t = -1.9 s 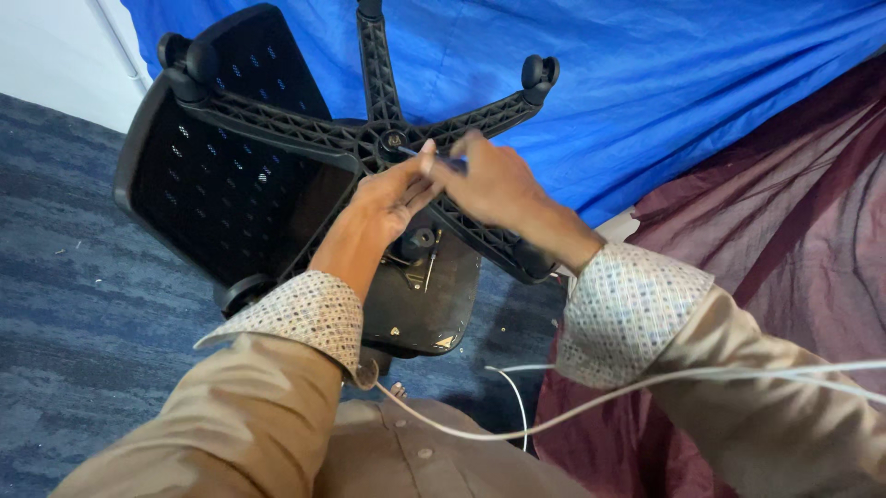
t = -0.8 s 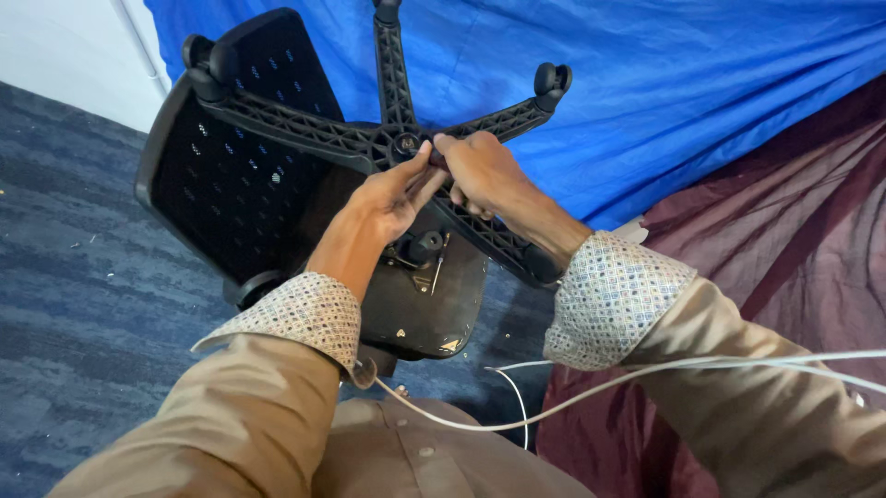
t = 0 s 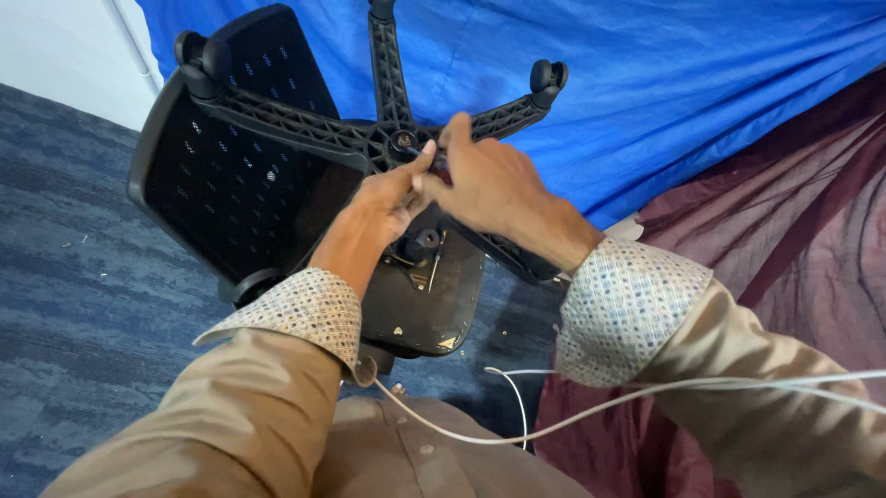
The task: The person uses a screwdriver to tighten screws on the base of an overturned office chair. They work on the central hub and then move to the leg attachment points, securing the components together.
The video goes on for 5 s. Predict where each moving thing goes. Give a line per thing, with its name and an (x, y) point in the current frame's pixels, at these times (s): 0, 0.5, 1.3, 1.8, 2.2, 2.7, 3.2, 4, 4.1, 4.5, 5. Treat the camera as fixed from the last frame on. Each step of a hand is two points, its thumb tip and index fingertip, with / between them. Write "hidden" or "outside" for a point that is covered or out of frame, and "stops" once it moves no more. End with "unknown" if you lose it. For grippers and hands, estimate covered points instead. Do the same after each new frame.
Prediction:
right hand: (428, 178)/(458, 152) (421, 156)/(456, 163) (454, 188)/(466, 154) (423, 177)/(459, 167) (428, 172)/(455, 166) (435, 184)/(446, 157) (433, 183)/(460, 164) (454, 193)/(462, 159) (443, 182)/(459, 156) (433, 173)/(460, 156) (440, 158)/(460, 190)

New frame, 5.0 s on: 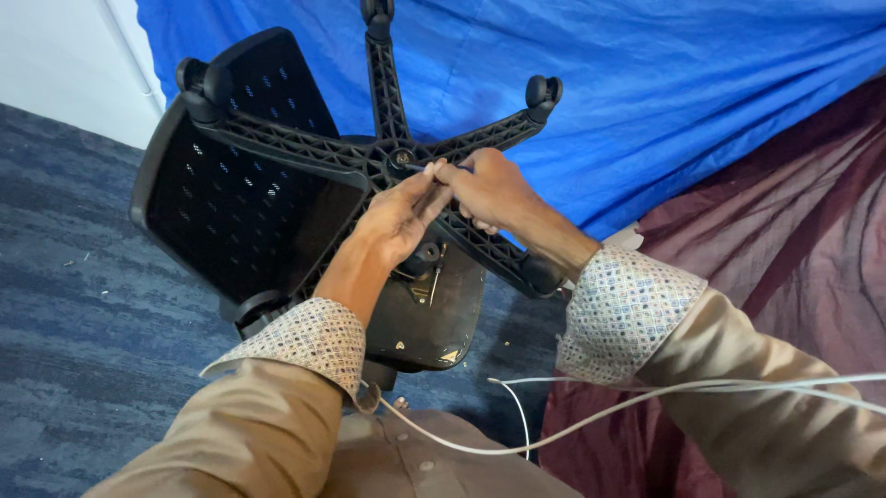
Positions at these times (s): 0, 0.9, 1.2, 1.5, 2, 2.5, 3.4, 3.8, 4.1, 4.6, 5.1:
left hand: (427, 168)/(440, 167) (424, 166)/(423, 181) (429, 168)/(441, 167) (430, 166)/(427, 178) (427, 176)/(431, 178) (424, 169)/(432, 170) (425, 169)/(426, 183) (423, 170)/(433, 173) (428, 168)/(425, 184) (429, 174)/(432, 180) (427, 166)/(436, 171)
right hand: (437, 169)/(457, 199) (436, 203)/(454, 172) (430, 178)/(454, 171) (430, 199)/(461, 178) (435, 189)/(463, 178) (438, 155)/(454, 181) (428, 201)/(445, 173) (421, 173)/(444, 181) (440, 206)/(447, 172) (434, 186)/(452, 177) (442, 160)/(449, 187)

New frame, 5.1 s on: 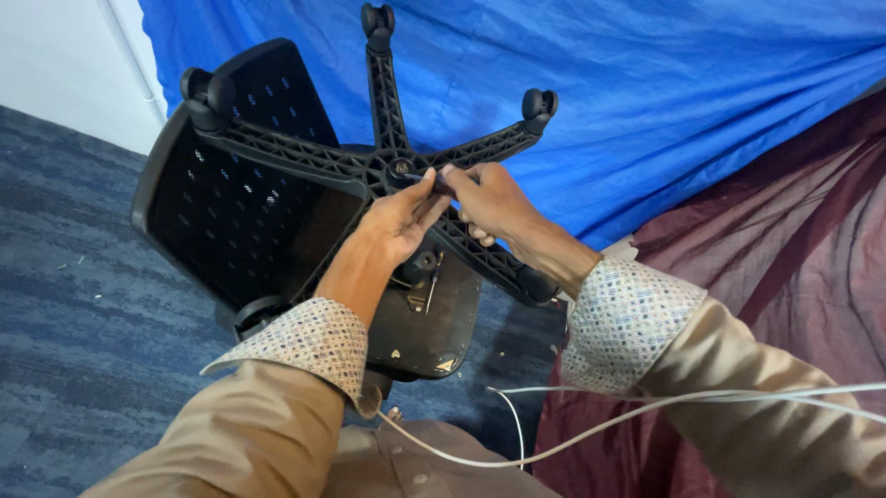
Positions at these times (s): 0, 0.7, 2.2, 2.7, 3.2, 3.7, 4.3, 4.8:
left hand: (430, 172)/(439, 177) (430, 173)/(438, 175) (428, 173)/(427, 182) (420, 172)/(428, 175) (428, 176)/(438, 177) (422, 168)/(430, 180) (418, 157)/(423, 180) (440, 172)/(444, 186)
right hand: (445, 167)/(452, 193) (440, 169)/(446, 201) (425, 183)/(449, 169) (434, 159)/(441, 190) (442, 174)/(457, 179) (444, 207)/(461, 181) (441, 199)/(462, 179) (448, 204)/(467, 170)

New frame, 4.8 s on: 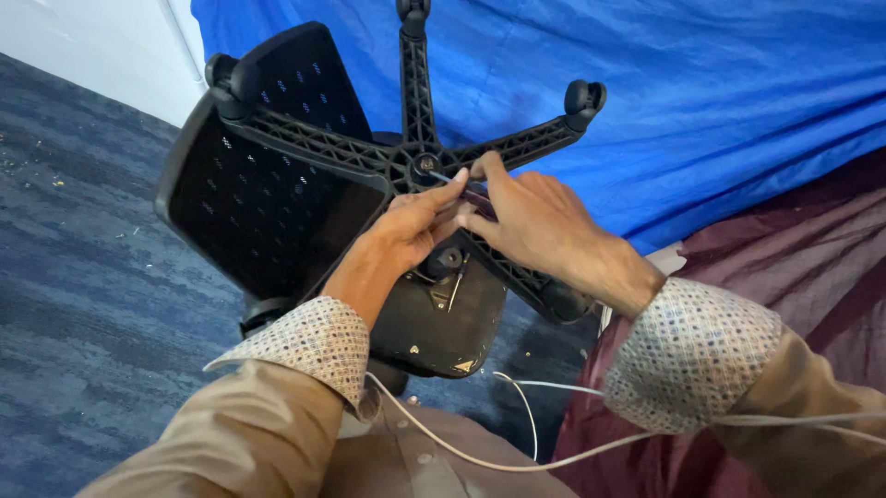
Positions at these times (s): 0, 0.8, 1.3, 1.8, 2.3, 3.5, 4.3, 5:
left hand: (459, 177)/(463, 191) (451, 166)/(456, 183) (452, 175)/(454, 183) (451, 170)/(461, 173) (454, 174)/(470, 177) (463, 171)/(470, 183) (447, 173)/(454, 180) (449, 162)/(456, 174)
right hand: (464, 214)/(486, 179) (465, 208)/(477, 171) (450, 217)/(466, 185) (463, 177)/(478, 203) (459, 187)/(468, 191) (476, 214)/(493, 187) (461, 202)/(480, 180) (459, 207)/(477, 177)

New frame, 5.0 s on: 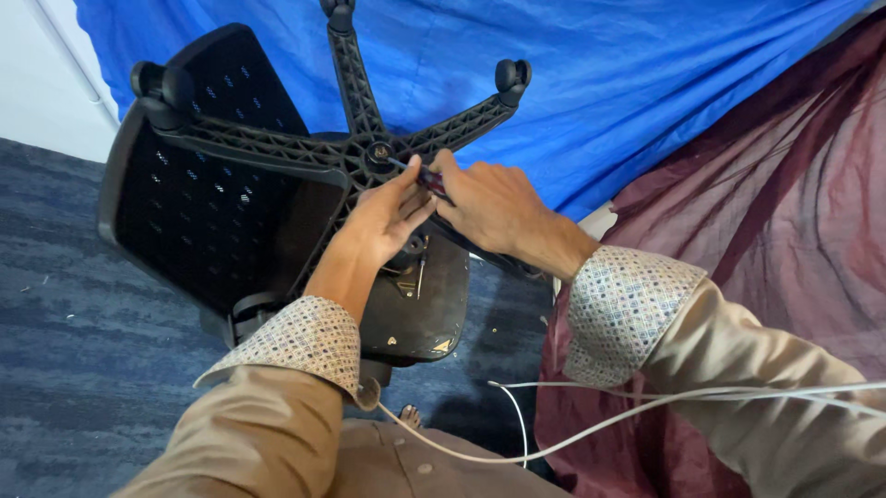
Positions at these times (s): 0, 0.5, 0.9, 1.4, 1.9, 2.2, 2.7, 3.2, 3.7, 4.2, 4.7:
right hand: (433, 201)/(446, 169) (431, 195)/(444, 161) (425, 154)/(426, 195) (430, 167)/(438, 174) (423, 188)/(437, 166) (417, 161)/(439, 173) (425, 167)/(430, 180) (421, 186)/(436, 162) (434, 205)/(445, 177) (424, 201)/(440, 167) (425, 187)/(449, 164)

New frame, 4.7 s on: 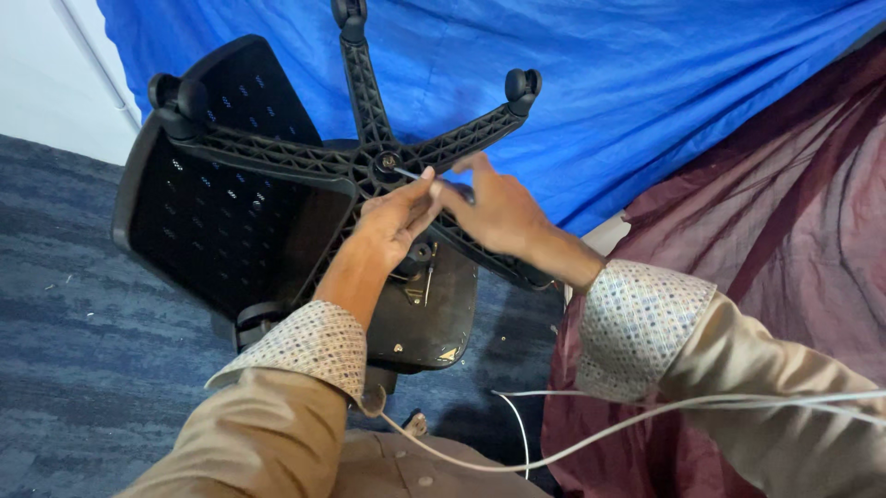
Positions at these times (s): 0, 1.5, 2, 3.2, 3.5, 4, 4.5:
right hand: (434, 195)/(458, 173) (450, 199)/(458, 167) (447, 193)/(455, 182) (442, 215)/(455, 185) (430, 181)/(441, 179) (429, 198)/(443, 173) (438, 202)/(448, 173)

